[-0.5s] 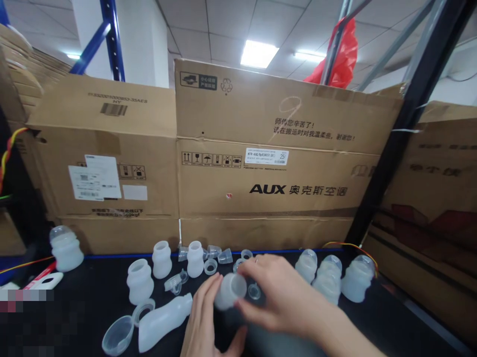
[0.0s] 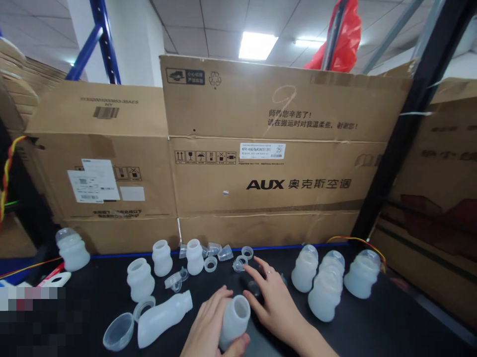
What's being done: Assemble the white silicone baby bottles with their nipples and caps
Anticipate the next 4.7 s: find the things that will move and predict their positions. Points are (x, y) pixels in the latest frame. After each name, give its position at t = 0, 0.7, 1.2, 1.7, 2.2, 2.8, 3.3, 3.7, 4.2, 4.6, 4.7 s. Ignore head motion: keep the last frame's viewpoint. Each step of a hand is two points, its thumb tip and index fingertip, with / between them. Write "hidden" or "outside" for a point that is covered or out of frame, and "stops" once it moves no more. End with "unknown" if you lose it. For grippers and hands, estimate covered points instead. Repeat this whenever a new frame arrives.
wide white baby bottle: (234, 321) (217, 281) (217, 281) (217, 281) (217, 281) (217, 281) (217, 281) (217, 281) (220, 285) (245, 324) (244, 324)
translucent screw ring: (240, 264) (236, 276) (247, 285) (252, 283) (257, 301) (229, 320) (233, 323) (230, 326) (248, 292) (245, 307) (245, 307)
clear silicone nipple: hidden hidden hidden hidden hidden (231, 319) (238, 319) (236, 318) (252, 289) (247, 299) (246, 299)
clear silicone nipple: (253, 288) (243, 285) (236, 283) (232, 279) stops
left hand: (239, 337)/(236, 301) (219, 296)/(202, 268) (217, 297)/(204, 268) (217, 300)/(209, 275) (223, 313)/(224, 293) (247, 335)/(243, 310) (249, 342)/(249, 333) (242, 338)/(240, 316) (227, 291)/(217, 274) (248, 342)/(245, 301) (248, 342)/(246, 301)
right hand: (248, 292)/(243, 269) (246, 300)/(236, 290) (243, 294)/(244, 281) (250, 294)/(248, 277) (255, 329)/(250, 287) (238, 317)/(233, 322) (246, 305)/(243, 314) (244, 307)/(242, 316) (258, 284)/(252, 278) (259, 298)/(253, 279) (258, 300)/(251, 280)

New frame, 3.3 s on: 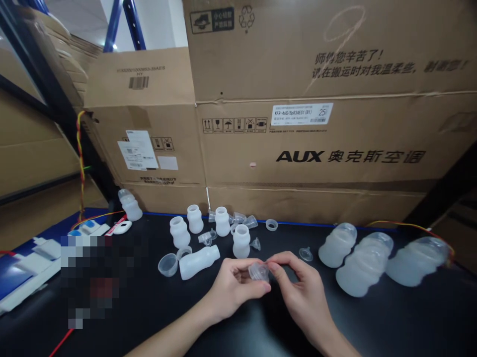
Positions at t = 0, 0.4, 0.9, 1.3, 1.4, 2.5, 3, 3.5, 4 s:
wide white baby bottle: (241, 242) (241, 242) (245, 244) (267, 277) (267, 277) (269, 284) (270, 284) (270, 286) (267, 283)
translucent screw ring: (259, 273) (255, 275) (273, 252) (270, 263) (269, 263) (273, 270) stops
clear silicone nipple: (263, 271) (261, 270) (278, 250) (271, 257) (271, 258) (273, 268) stops
left hand: (274, 289)/(273, 283) (266, 285)/(264, 270) (251, 250)/(242, 235) (270, 290)/(268, 260) (270, 290)/(269, 260) (272, 300)/(273, 267) (272, 299)/(272, 267) (271, 300)/(273, 267) (268, 299)/(272, 275)
right hand: (271, 262)/(267, 268) (269, 263)/(267, 269) (284, 246)/(278, 241) (284, 257)/(279, 240) (283, 259)/(278, 242) (278, 273)/(273, 238) (278, 274)/(273, 239) (279, 269)/(279, 231) (273, 279)/(268, 246)

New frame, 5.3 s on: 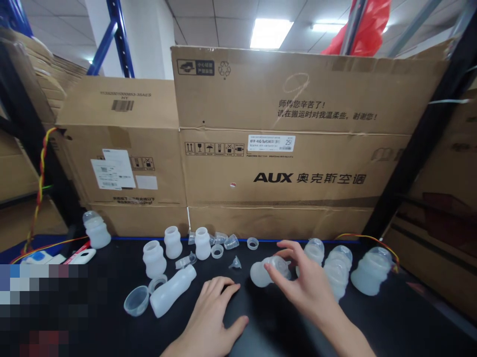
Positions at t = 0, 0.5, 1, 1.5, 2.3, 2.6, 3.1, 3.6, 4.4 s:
wide white baby bottle: (268, 272) (297, 293) (308, 291) stops
tall slim white baby bottle: (172, 291) (172, 291) (172, 291) (172, 291) (172, 291) (172, 291) (172, 291) (172, 291) (208, 279)
translucent screw ring: (279, 267) (301, 276) (312, 277) stops
translucent screw ring: (217, 251) (217, 253) (224, 278) (226, 270) (239, 281) (237, 281) (237, 289) (252, 276) (260, 270)
clear silicone nipple: (236, 263) (236, 263) (236, 263) (239, 266) (238, 281) (231, 284) (224, 291) (248, 281) (255, 269)
left hand: (240, 319)/(241, 290) (232, 286)/(229, 262) (225, 281)/(224, 266) (227, 274)/(218, 266) (238, 293)/(223, 289) (237, 294)/(234, 274) (245, 311)/(238, 286) (213, 279)/(220, 259) (216, 276)/(219, 262)
right hand: (269, 265)/(277, 250) (293, 274)/(292, 263) (237, 296)/(230, 278) (241, 282)/(234, 271) (238, 285)/(236, 274) (245, 291)/(235, 265) (245, 308)/(237, 260) (241, 293)/(243, 265) (248, 279)/(246, 259)

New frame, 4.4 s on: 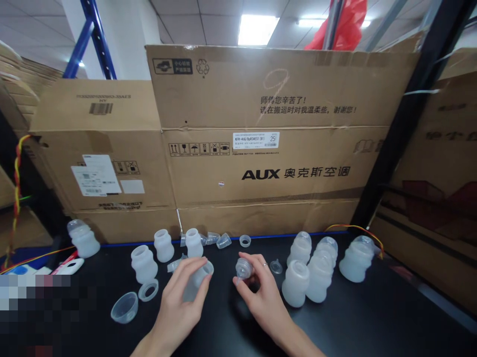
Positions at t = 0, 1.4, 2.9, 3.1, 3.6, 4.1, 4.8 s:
tall slim white baby bottle: (195, 281) (218, 318) (217, 303) (219, 305) (221, 310) (220, 313) (226, 339)
translucent screw ring: (243, 268) (233, 292) (229, 293) (230, 295) (232, 298) (233, 299) (238, 317)
clear silicone nipple: (241, 267) (237, 287) (235, 287) (237, 291) (239, 290) (239, 294) (243, 312)
left hand: (205, 277)/(207, 263) (225, 315)/(218, 283) (232, 312)/(228, 283) (232, 313)/(229, 285) (220, 298)/(219, 279) (230, 309)/(236, 296) (224, 303)/(228, 275)
right hand: (238, 277)/(236, 257) (233, 283)/(219, 294) (236, 287)/(231, 283) (233, 288)/(239, 291) (239, 294)/(228, 284) (233, 306)/(231, 293) (231, 320)/(248, 320)

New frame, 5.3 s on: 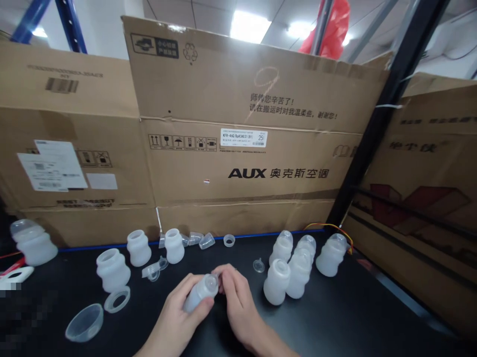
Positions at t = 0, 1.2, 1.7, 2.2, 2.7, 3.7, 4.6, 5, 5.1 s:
tall slim white baby bottle: (199, 295) (192, 286) (194, 302) (197, 322) (206, 299) (212, 278) (256, 237) stops
translucent screw ring: (210, 285) (196, 267) (200, 281) (204, 299) (207, 287) (214, 263) (258, 226) stops
clear silicone nipple: (215, 280) (201, 256) (208, 270) (216, 288) (213, 278) hidden hidden hidden hidden
clear dome cap: hidden (281, 248) (212, 279) (211, 288) (235, 267) (272, 235) (280, 262) stops
small clear cap: (206, 241) (206, 241) (206, 241) (206, 241) (206, 241) (215, 259) (259, 222) stops
left hand: (212, 294)/(213, 284) (210, 287)/(204, 275) unknown
right hand: (226, 271)/(213, 284) (274, 251)/(274, 236) (204, 287)/(208, 268) (207, 301)/(200, 283) (215, 267)/(204, 262) (276, 242)/(269, 237) (288, 277)/(274, 263) (280, 271)/(272, 251) (264, 260)/(259, 240)

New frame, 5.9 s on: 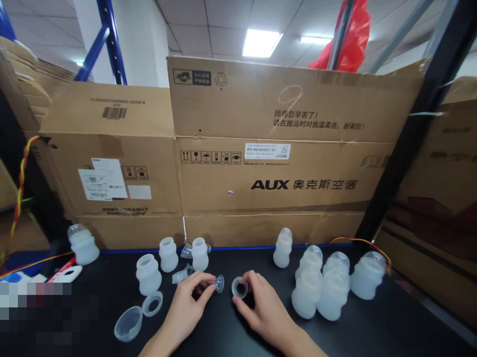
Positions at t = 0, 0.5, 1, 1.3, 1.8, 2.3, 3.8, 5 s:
translucent screw ring: (240, 288) (236, 291) (241, 293) (243, 294) (240, 289) (250, 309) (240, 300) (234, 297)
clear silicone nipple: (218, 284) (242, 307) (260, 282) (254, 288) (248, 293) (255, 307) hidden (240, 297)
left hand: (218, 284)/(218, 285) (234, 308)/(235, 308) (239, 297)/(242, 282) (243, 305)/(246, 286) (239, 298)/(242, 281) (249, 314)/(254, 296) (238, 305)/(244, 300) (208, 268)/(208, 255)
right hand: (241, 299)/(241, 288) (240, 314)/(231, 298) (245, 286)/(247, 277) (249, 282)/(244, 283) (245, 293)/(244, 277) (247, 307)/(246, 314) (243, 310)/(238, 294) (238, 303)/(237, 291)

